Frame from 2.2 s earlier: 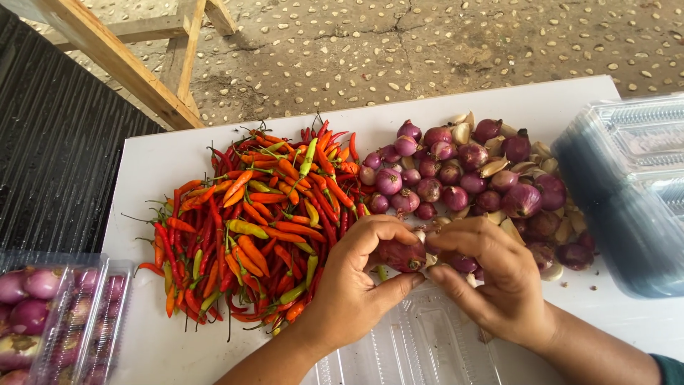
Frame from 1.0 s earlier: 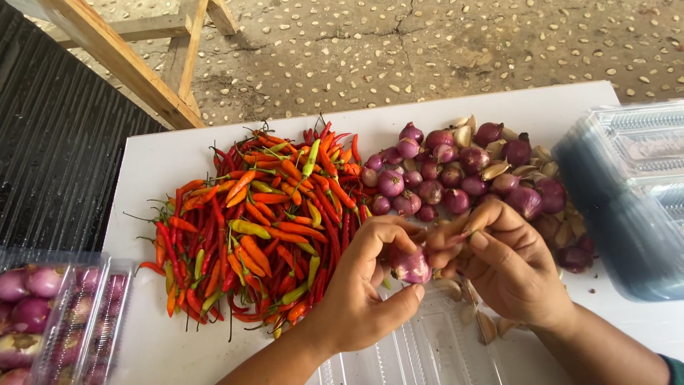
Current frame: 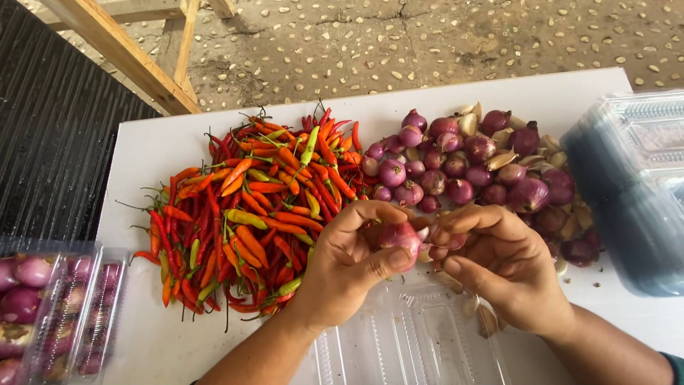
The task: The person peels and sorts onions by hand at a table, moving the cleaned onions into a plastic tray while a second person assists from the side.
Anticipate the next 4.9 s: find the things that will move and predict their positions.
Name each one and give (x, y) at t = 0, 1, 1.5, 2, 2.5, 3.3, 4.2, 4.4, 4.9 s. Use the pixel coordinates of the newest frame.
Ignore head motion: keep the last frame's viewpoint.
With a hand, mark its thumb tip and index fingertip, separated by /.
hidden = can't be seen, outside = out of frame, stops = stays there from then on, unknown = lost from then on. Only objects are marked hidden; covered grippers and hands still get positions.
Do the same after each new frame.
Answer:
large purple shallot: (399, 244) (396, 235) (399, 239) (401, 234) (407, 247) (407, 251) (415, 249) (406, 247) (394, 235)
left hand: (407, 257)/(400, 224) (416, 269)/(406, 218) (426, 266)/(412, 220) (415, 259)/(409, 209) (416, 273)/(424, 216) (412, 271)/(424, 242) (430, 282)/(403, 265) (411, 269)/(398, 242) (401, 251)/(400, 220)
right hand: (449, 265)/(452, 234) (444, 230)/(442, 233) (428, 268)/(420, 253) (448, 234)/(455, 218) (428, 275)/(420, 263) (435, 267)/(431, 250) (439, 258)/(434, 239) (450, 250)/(448, 242) (428, 272)/(425, 214)

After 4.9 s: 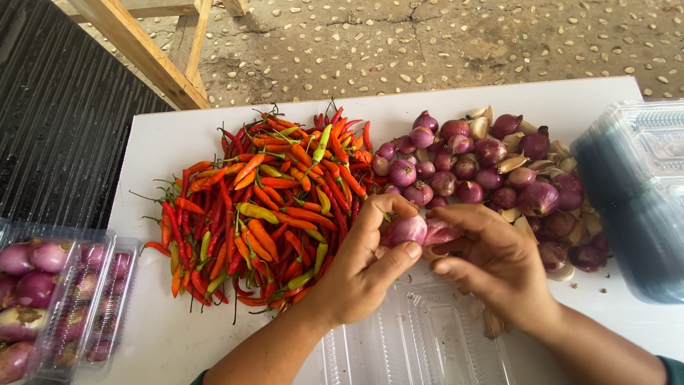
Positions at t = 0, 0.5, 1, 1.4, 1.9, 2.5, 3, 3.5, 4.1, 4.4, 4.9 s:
large purple shallot: (406, 232) (415, 242) (390, 225) (395, 223) (403, 231) (402, 230) (397, 248) (429, 307) (455, 321) (455, 321) (450, 334)
left hand: (414, 248)/(413, 218) (425, 261)/(424, 225) (390, 233)/(388, 198) (399, 230)/(394, 195) (418, 244)/(409, 206) (417, 245)/(407, 211) (423, 276)/(411, 236) (422, 340)/(429, 305) (424, 340)/(423, 291) (423, 335)/(416, 292) (419, 335)/(411, 295)
right hand: (438, 270)/(437, 213) (441, 264)/(439, 266) (475, 216)/(453, 193) (450, 228)/(446, 209) (442, 233)/(449, 229) (453, 225)/(454, 213) (425, 260)/(444, 259) (441, 239)/(431, 231) (444, 262)/(436, 262) (458, 297)/(452, 285) (447, 341)/(454, 318)

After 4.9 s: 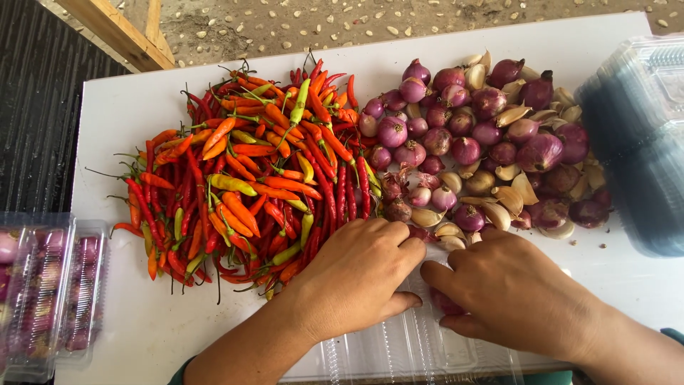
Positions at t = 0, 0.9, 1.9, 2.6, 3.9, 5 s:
large purple shallot: (446, 301) (419, 226) (427, 240) (426, 245) (435, 293) (434, 288)
left hand: (413, 304)/(404, 264) (429, 256)/(414, 200) (435, 272)/(433, 214) (434, 273)/(439, 231) (395, 267)/(400, 256) (381, 219)/(377, 221)
right hand: (442, 307)/(450, 284) (460, 221)/(450, 192) (457, 222)/(452, 220) (452, 195)/(435, 174) (432, 302)/(433, 290) (452, 200)/(434, 200)

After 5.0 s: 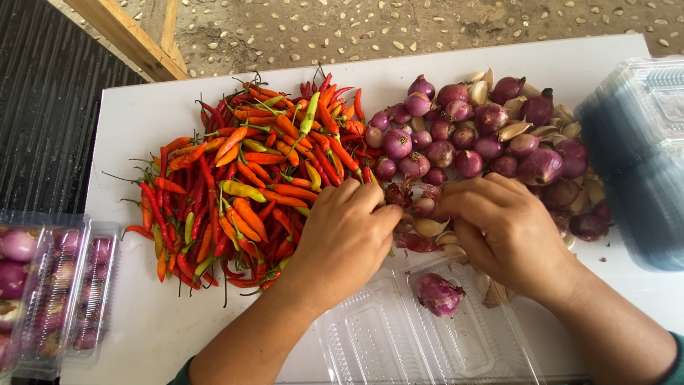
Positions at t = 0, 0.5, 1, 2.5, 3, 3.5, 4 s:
left hand: (386, 227)/(382, 229) (377, 226)/(385, 226) (384, 248)/(387, 224) (395, 218)/(404, 195) (405, 211)/(400, 206) (397, 196)/(394, 221) (403, 223)/(394, 203)
right hand: (456, 210)/(438, 210) (407, 290)/(410, 261) (450, 228)/(426, 202) (453, 197)/(430, 200) (431, 206)/(428, 187) (430, 220)/(416, 205) (419, 212)/(411, 192)

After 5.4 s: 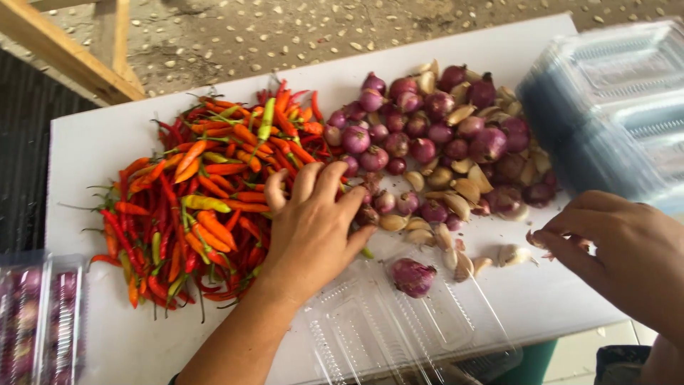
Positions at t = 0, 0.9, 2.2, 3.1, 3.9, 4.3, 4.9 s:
pale garlic clove: (516, 256) (473, 193) hidden hidden hidden hidden hidden
left hand: (373, 230)/(361, 197) (367, 231)/(349, 206) (358, 233)/(345, 209) (358, 238)/(346, 208) (364, 230)/(354, 204) (369, 228)/(359, 198) (369, 230)/(361, 198)
right hand: (538, 237)/(544, 243) (484, 209)/(472, 180) (384, 188)/(386, 183) (378, 192)/(385, 196) (400, 177)/(406, 167) (563, 253)/(536, 237) (563, 254)/(560, 255)

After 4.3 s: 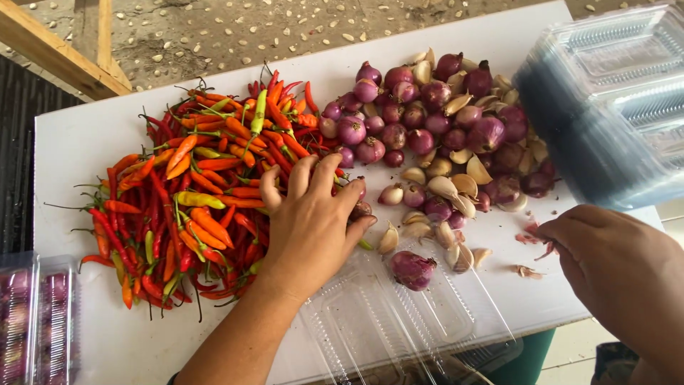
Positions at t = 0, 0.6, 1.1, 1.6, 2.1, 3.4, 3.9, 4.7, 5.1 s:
small garlic clove: (463, 259) (463, 259) (463, 259) (463, 259) (463, 259) (463, 259) (462, 259) (453, 243) (473, 208)
left hand: (369, 223)/(358, 192) (368, 224)/(360, 192) (369, 223)/(360, 193) (369, 223)/(360, 192) (368, 222)/(359, 193) (369, 223)/(358, 193) (399, 252)/(370, 241) (368, 249)/(360, 256) (369, 257)/(385, 253)
right hand: (563, 246)/(536, 230) (562, 246)/(560, 247) (476, 281)/(469, 253) (489, 260)/(486, 244) (484, 287)/(484, 270) (527, 262)/(530, 263) (464, 264)/(463, 253) (456, 251)/(464, 245) (459, 217)/(456, 198)

